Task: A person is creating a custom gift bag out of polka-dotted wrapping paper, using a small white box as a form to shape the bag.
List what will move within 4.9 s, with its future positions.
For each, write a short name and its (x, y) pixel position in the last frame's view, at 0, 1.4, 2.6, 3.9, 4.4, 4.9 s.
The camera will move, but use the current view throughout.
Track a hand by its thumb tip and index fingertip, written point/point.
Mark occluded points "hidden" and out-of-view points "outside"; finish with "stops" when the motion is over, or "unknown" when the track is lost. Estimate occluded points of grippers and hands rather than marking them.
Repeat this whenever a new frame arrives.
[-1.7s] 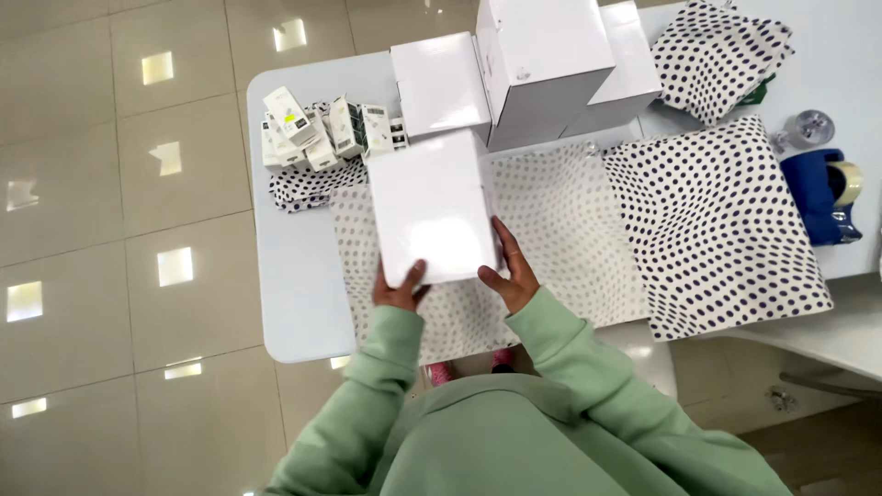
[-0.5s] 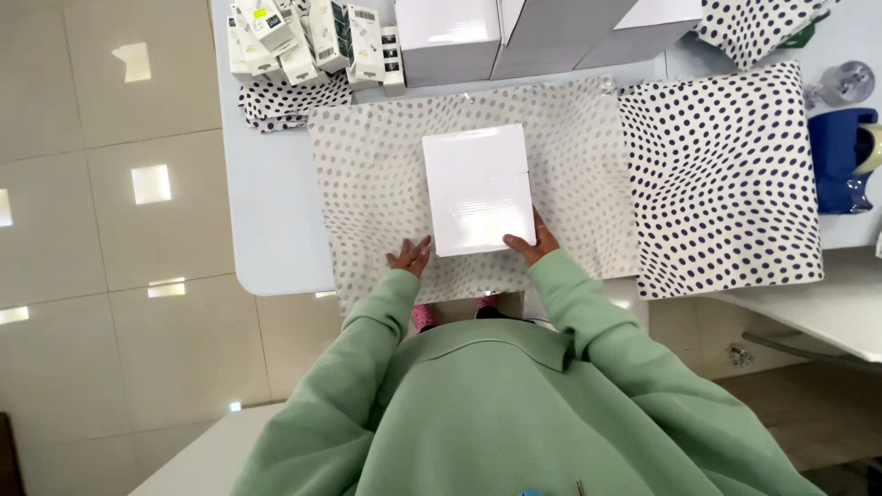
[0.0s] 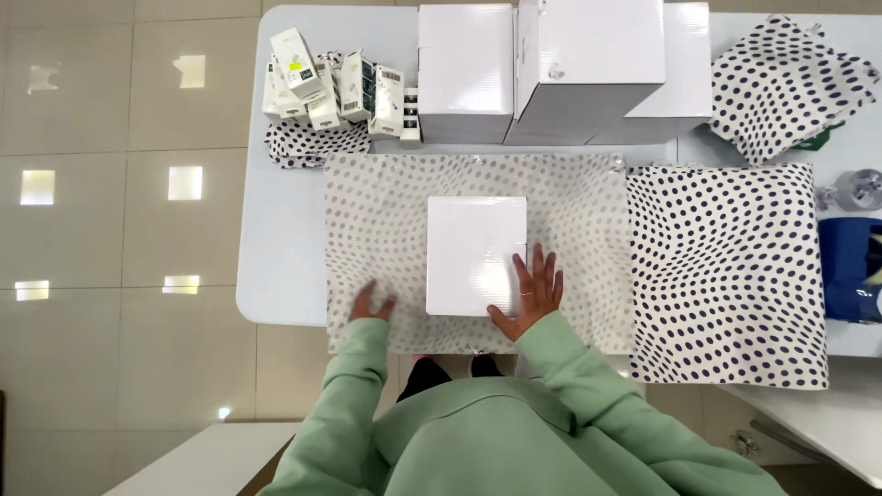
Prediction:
small white box: (477, 256) (477, 256) (477, 256) (477, 256) (477, 256) (501, 251)
polka-dot wrapping paper sheet: (477, 255) (520, 256) (522, 263) (552, 246) (557, 243) (584, 243)
blue tape dispenser: (854, 269) (854, 269) (854, 269) outside (859, 251) outside
left hand: (398, 294)/(376, 276) (442, 346)/(443, 323) (466, 292)/(470, 256) (458, 299)/(467, 241) (451, 302)/(461, 245) (552, 276)/(495, 220)
right hand: (487, 308)/(515, 254) (460, 211)/(467, 221) (484, 230)/(498, 218) (779, 255)/(845, 256) (827, 254)/outside (853, 261)/outside

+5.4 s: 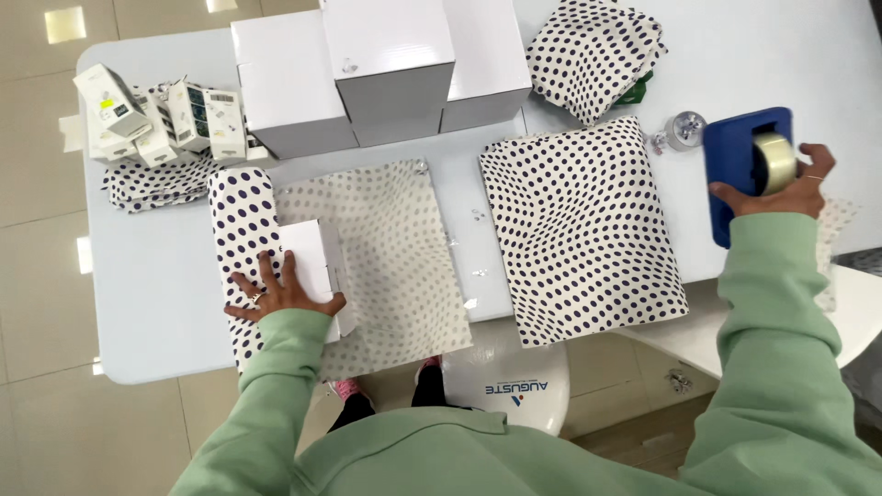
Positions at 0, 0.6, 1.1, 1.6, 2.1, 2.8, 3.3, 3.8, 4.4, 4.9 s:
small white box: (303, 282) (226, 294) stops
polka-dot wrapping paper sheet: (345, 273) (266, 288) (262, 289) (269, 289) (277, 278) (274, 280) (272, 283) (274, 282) (278, 283) (242, 286)
blue tape dispenser: (751, 172) (434, 238) (438, 255) stops
left hand: (341, 303)/(285, 256) (269, 312)/(217, 265) (256, 315)/(219, 267) (255, 316)/(200, 264) (254, 317)/(199, 265) (255, 318)/(202, 268) (254, 319)/(203, 269) (255, 318)/(205, 270) (253, 319)/(203, 270) (243, 323)/(213, 269)
right hand: (715, 183)/(802, 150) (414, 244)/(460, 215) (469, 296)/(491, 271) (455, 277)/(463, 282) (455, 285)/(472, 291) (459, 290)/(461, 302) (462, 304)/(465, 315) (460, 306)/(461, 315) (429, 333)/(429, 341) (331, 369)/(342, 365)

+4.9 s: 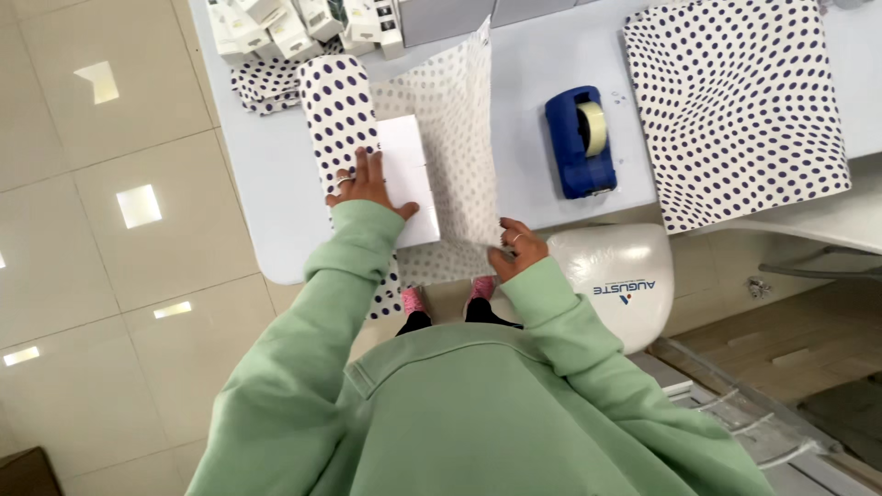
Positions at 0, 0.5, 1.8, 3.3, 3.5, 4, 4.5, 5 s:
polka-dot wrapping paper sheet: (407, 172) (370, 169) (369, 172) (400, 169) (407, 172) (407, 177) (408, 182) (415, 167)
left hand: (412, 209)/(376, 156) (424, 182)/(403, 175) (363, 228)/(358, 192) (412, 213)/(421, 180) (415, 213)/(423, 180) (415, 215)/(424, 184) (408, 211)/(424, 185) (410, 200)/(350, 171)
right hand: (494, 252)/(505, 248) (417, 275)/(417, 262) (396, 228)/(391, 221) (444, 265)/(435, 239) (467, 297)/(450, 286) (499, 267)/(498, 261) (522, 228)/(527, 217) (458, 193)/(462, 156)

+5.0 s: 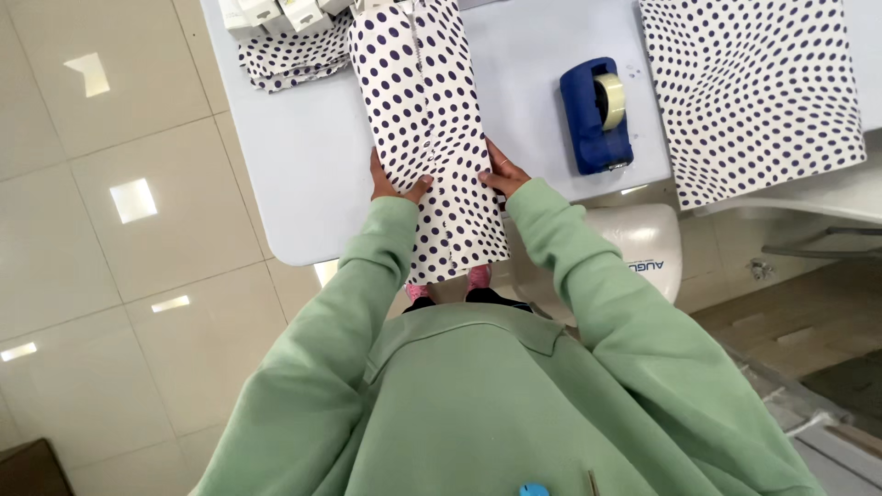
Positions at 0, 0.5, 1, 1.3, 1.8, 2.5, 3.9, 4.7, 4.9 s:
polka-dot wrapping paper sheet: (433, 145) (443, 142) (440, 145) (443, 145) (431, 143) (437, 149) (444, 131) (461, 138) (457, 138)
left hand: (428, 178)/(366, 149) (446, 178)/(386, 130) (449, 144)/(446, 131) (456, 146)/(448, 147) (467, 144)/(456, 150) (458, 101)/(437, 77) (444, 158)/(401, 155) (461, 173)/(483, 147) (455, 179)/(480, 148)
right hand: (478, 170)/(481, 132) (486, 192)/(496, 119) (474, 194)/(487, 129) (471, 195)/(492, 127) (455, 183)/(476, 125) (466, 210)/(467, 148) (506, 189)/(482, 145) (520, 302)/(512, 292) (552, 228)/(531, 237)

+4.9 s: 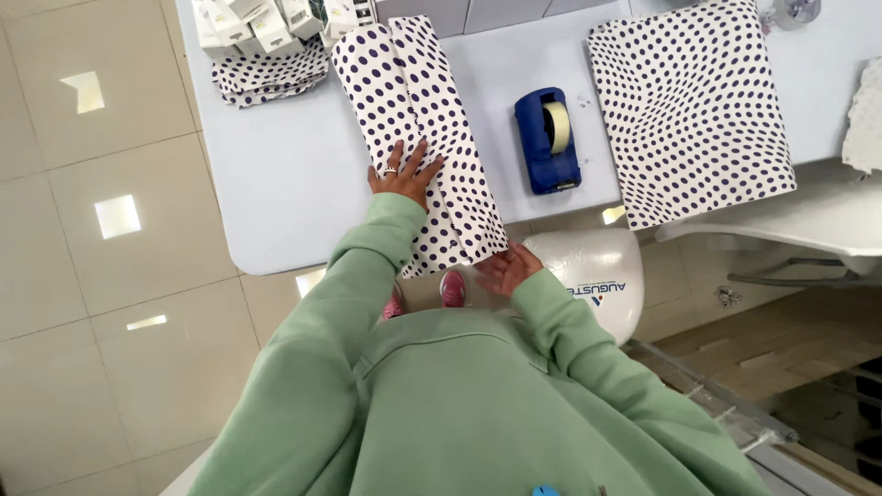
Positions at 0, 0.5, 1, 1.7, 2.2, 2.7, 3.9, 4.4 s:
small white box: hidden hidden (414, 160) (428, 157) (420, 149) (428, 119) stops
polka-dot wrapping paper sheet: (420, 149) (420, 149) (414, 160) (410, 163) (410, 163) (419, 147) (449, 139) (453, 135)
left hand: (418, 188)/(442, 160) (416, 184)/(438, 161) (401, 208)/(387, 154) (417, 214)/(385, 186) (372, 194)/(341, 187) (340, 225)/(325, 234) (344, 58)/(337, 38) (400, 34)/(394, 34)
right hand: (511, 238)/(492, 247) (416, 299)/(429, 269) (487, 267)/(500, 238) (458, 173)/(480, 151) (452, 178)/(479, 114) (413, 193)/(399, 140) (410, 137)/(420, 151) (412, 163)/(440, 164)

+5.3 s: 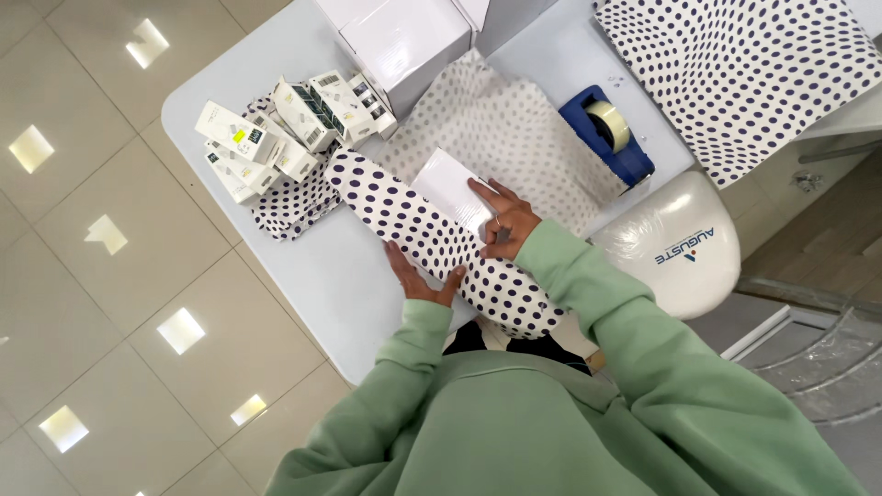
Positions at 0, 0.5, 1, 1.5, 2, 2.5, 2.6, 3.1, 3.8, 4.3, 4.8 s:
small white box: (449, 204) (467, 200) (465, 203) (454, 260) (454, 279) (453, 271) (445, 269) (445, 269) (468, 268) (474, 263) (477, 269)
polka-dot wrapping paper sheet: (462, 207) (469, 204) (464, 204) (436, 237) (427, 262) (414, 258) (413, 261) (440, 246) (457, 246) stops
left hand: (463, 266)/(391, 240) (481, 267)/(457, 209) (494, 302)/(476, 216) (511, 305)/(455, 252) (500, 300)/(442, 281) (435, 265)/(405, 253) (371, 280)/(347, 267) (418, 312)/(391, 270) (418, 292)/(415, 280) (414, 279)/(414, 274) (417, 284)/(416, 282)
right hand: (479, 255)/(489, 249) (494, 250)/(499, 243) (490, 248)/(477, 175) (482, 237)/(446, 210) (539, 251)/(507, 206) (594, 246)/(585, 242) (568, 215)/(552, 220) (529, 236)/(487, 197) (518, 228)/(509, 209) (527, 222)/(516, 208) (527, 227)/(521, 209)

